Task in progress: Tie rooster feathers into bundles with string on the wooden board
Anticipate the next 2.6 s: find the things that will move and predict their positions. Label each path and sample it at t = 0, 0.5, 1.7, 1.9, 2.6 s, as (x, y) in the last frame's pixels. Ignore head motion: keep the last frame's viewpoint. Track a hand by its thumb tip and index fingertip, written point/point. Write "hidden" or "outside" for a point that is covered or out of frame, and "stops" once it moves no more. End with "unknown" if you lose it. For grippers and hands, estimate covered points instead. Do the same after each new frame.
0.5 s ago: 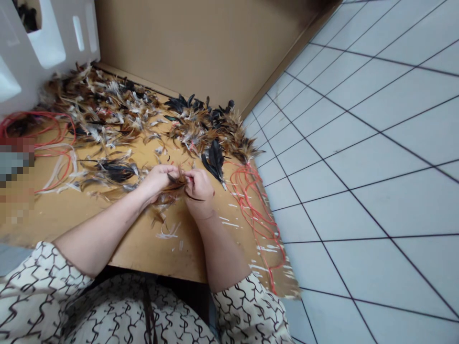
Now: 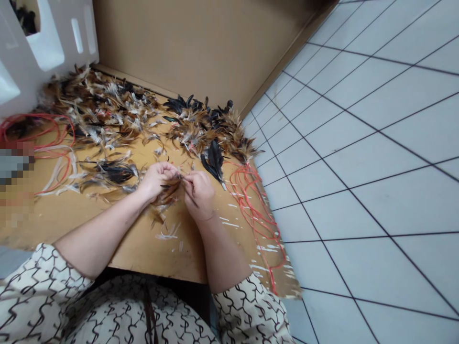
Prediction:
small bundle of brown feathers: (172, 188) (176, 187) (175, 187) (175, 185) (192, 178)
short piece of red string: (180, 175) (174, 174) (172, 172) (171, 172) (179, 180)
left hand: (181, 173)/(176, 173) (173, 167)/(171, 167) (179, 165)/(167, 170) (179, 166)/(168, 170) (180, 182)/(178, 179)
right hand: (185, 178)/(180, 182) (181, 184)/(178, 188) (179, 186)/(174, 189) (175, 187)/(166, 179) (190, 169)/(196, 184)

